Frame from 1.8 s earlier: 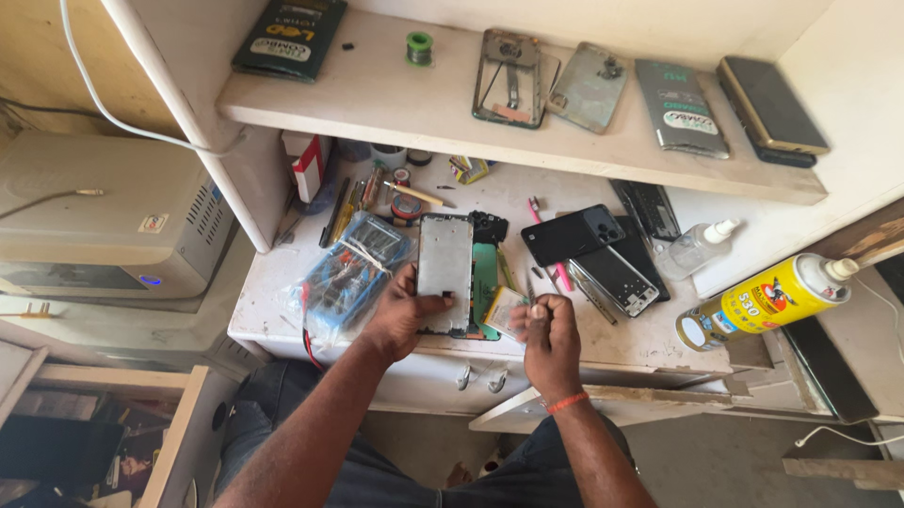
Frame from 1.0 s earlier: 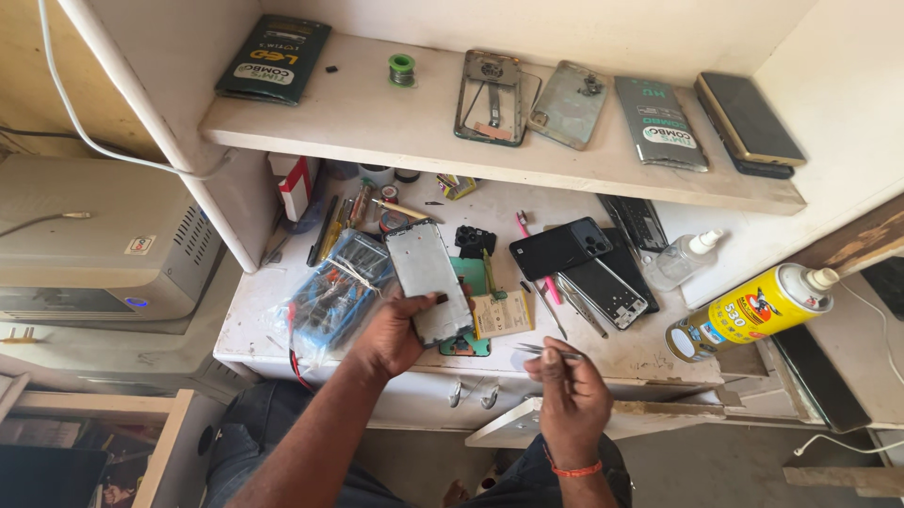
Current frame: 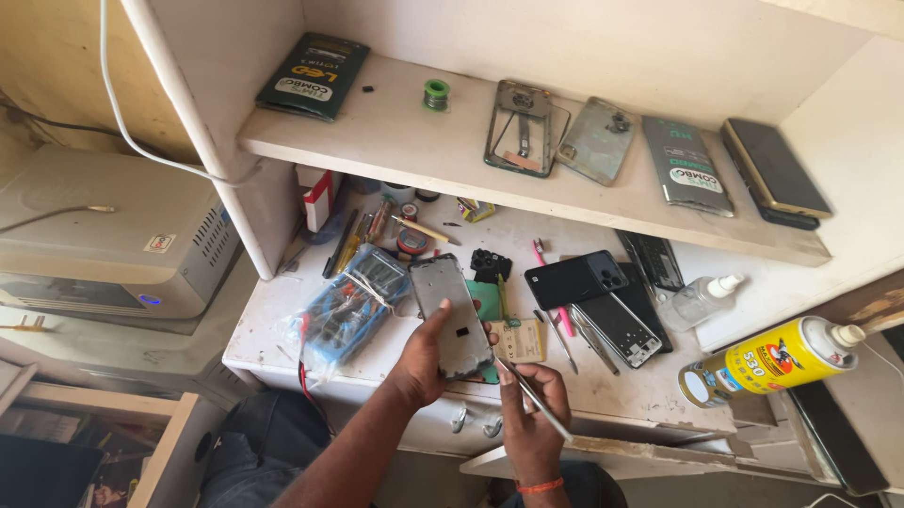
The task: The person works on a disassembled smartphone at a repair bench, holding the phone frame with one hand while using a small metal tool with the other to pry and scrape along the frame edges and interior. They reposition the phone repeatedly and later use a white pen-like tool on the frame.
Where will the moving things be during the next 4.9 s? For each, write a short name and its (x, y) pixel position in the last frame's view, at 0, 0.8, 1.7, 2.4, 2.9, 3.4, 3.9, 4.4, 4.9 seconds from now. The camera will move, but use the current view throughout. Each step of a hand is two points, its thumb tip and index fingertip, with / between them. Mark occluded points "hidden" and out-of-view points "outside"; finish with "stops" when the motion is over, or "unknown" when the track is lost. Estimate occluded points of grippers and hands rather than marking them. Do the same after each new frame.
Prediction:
metal tweezers: (535, 399) (540, 392) (531, 396) (524, 381) (528, 372) (529, 377) (518, 366) stops
left hand: (445, 300)/(478, 306) (476, 328)/(484, 317) stops
right hand: (506, 376)/(514, 367) (517, 375)/(522, 363) (512, 380)/(518, 366) (504, 363)/(512, 351) (506, 352)/(515, 341) (507, 362)/(516, 347) (496, 346)/(504, 334) stops

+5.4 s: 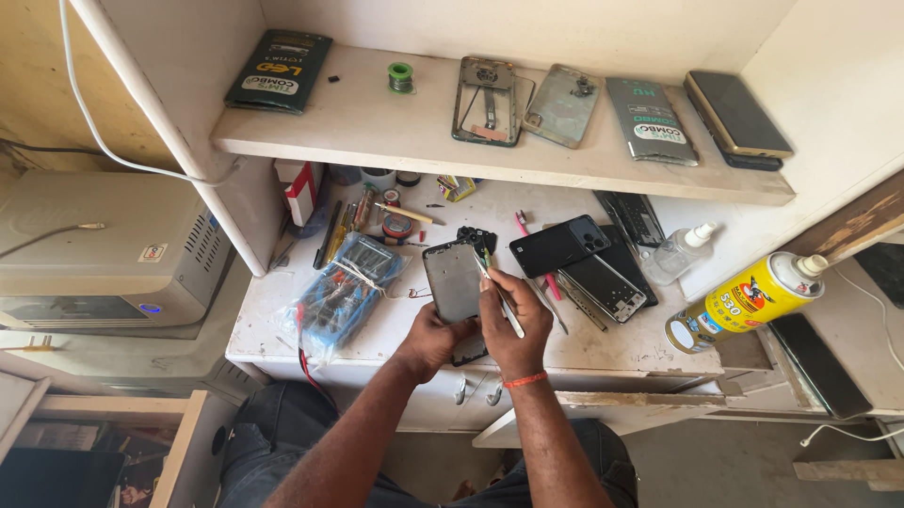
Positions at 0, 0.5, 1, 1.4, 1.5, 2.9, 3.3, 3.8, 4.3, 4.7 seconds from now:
metal tweezers: (501, 298) (497, 295) (496, 297) (496, 297) (497, 295) (500, 333) (502, 347) (507, 365) (521, 378) (518, 383)
right hand: (487, 285)/(490, 272) (481, 284)/(486, 268) (481, 285)/(486, 269) (481, 284)/(487, 268) (480, 283)/(486, 267) (488, 315)/(494, 300) (490, 327)/(497, 311) (493, 348)/(499, 331) (509, 369)/(516, 351) (506, 373)/(515, 353)

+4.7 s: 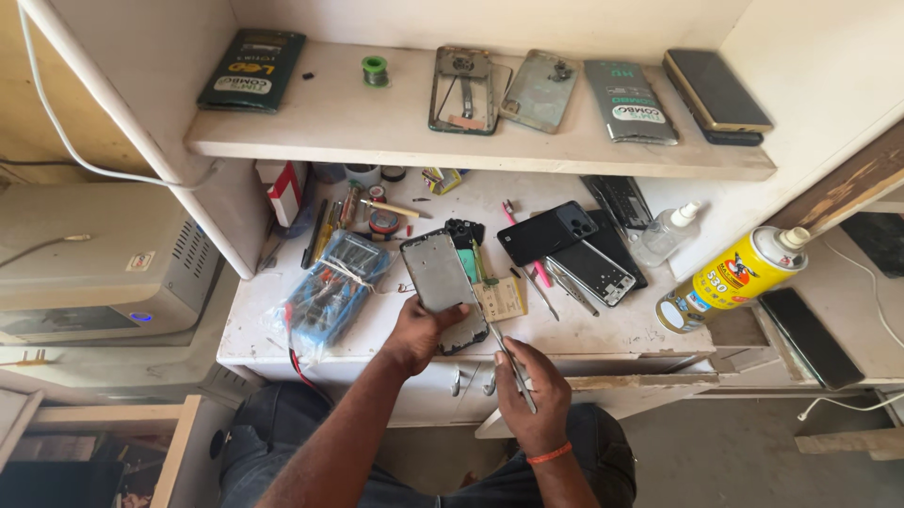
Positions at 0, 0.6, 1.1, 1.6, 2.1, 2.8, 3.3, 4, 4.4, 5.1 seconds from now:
metal tweezers: (513, 370) (512, 371) (511, 370) (512, 370) (516, 383) (513, 391) (513, 395) (506, 353) (507, 353) (541, 342)
right hand: (500, 360)/(508, 340) (496, 359)/(503, 339) (496, 358)/(504, 340) (497, 359)/(503, 340) (501, 370)/(509, 352) (498, 370)/(499, 357) (495, 376)/(497, 362) (489, 351)/(488, 330) (495, 347)/(489, 333) (514, 323)/(513, 318)

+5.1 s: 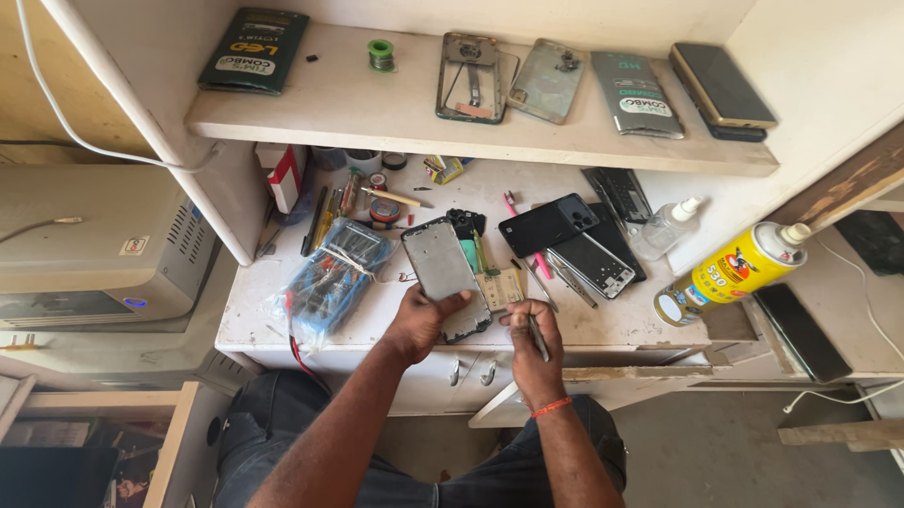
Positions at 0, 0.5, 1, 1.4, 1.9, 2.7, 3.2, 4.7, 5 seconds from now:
grey metal phone frame: (445, 279) (445, 280) (439, 279) (434, 300) (444, 319) (449, 316) stops
metal tweezers: (537, 333) (513, 332) (508, 342) (522, 360) (478, 323) (472, 298) (472, 296) (465, 308) (464, 325)
left hand: (468, 294)/(464, 284) (468, 298)/(468, 285) (460, 289)/(461, 278) (452, 320)/(466, 298) (407, 282)/(456, 297) (421, 279)/(465, 297) stops
right hand: (511, 314)/(510, 309) (487, 315)/(493, 307) (463, 337)/(489, 316) (497, 340)/(495, 329) (457, 310)/(465, 296) (452, 287)/(454, 274) (450, 287)/(453, 274) (445, 300)/(445, 291) (440, 314)/(441, 304)

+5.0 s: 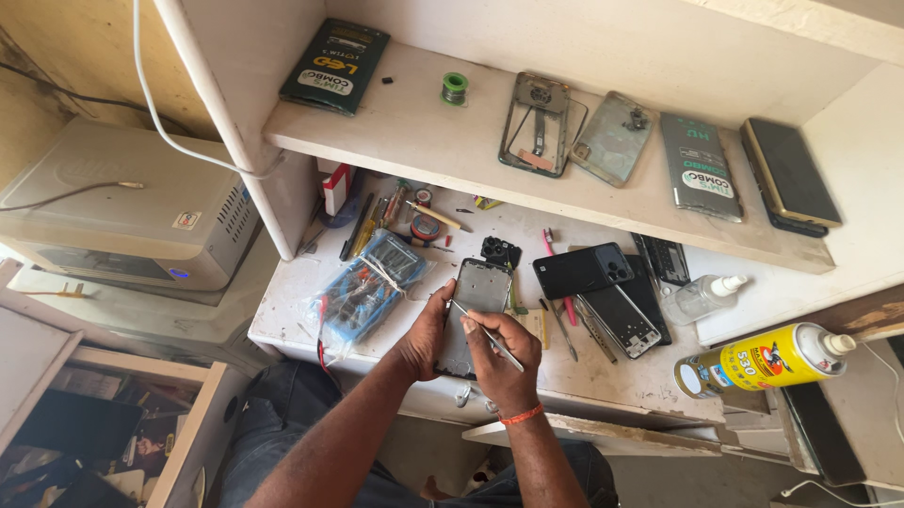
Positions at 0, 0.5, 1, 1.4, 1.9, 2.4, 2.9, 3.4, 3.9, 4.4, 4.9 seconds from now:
metal tweezers: (490, 337) (493, 322) (493, 322) (491, 322) (494, 323) (494, 323) (494, 320) (508, 314) (514, 307) stops
right hand: (469, 323)/(471, 313) (474, 311)/(480, 298) (473, 314)/(476, 299) (473, 314)/(476, 299) (473, 316)/(477, 300) (475, 315)/(479, 300) (473, 314)/(478, 297) (485, 312)/(488, 293) (489, 303)/(491, 293) (500, 299)/(501, 291) (495, 303)/(500, 294)

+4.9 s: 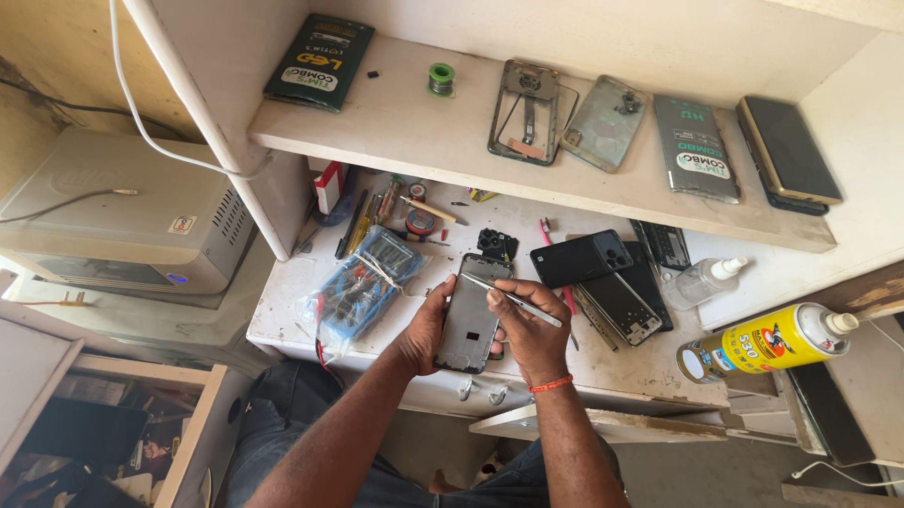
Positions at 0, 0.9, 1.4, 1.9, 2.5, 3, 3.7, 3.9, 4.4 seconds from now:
metal tweezers: (516, 301) (512, 292) (512, 294) (515, 284) (533, 305) (501, 298) stops
right hand: (492, 297)/(496, 287) (488, 291)/(488, 284) (490, 295)/(491, 289) (493, 283)/(498, 268) (513, 296)/(515, 282) (482, 296)/(488, 275) stops

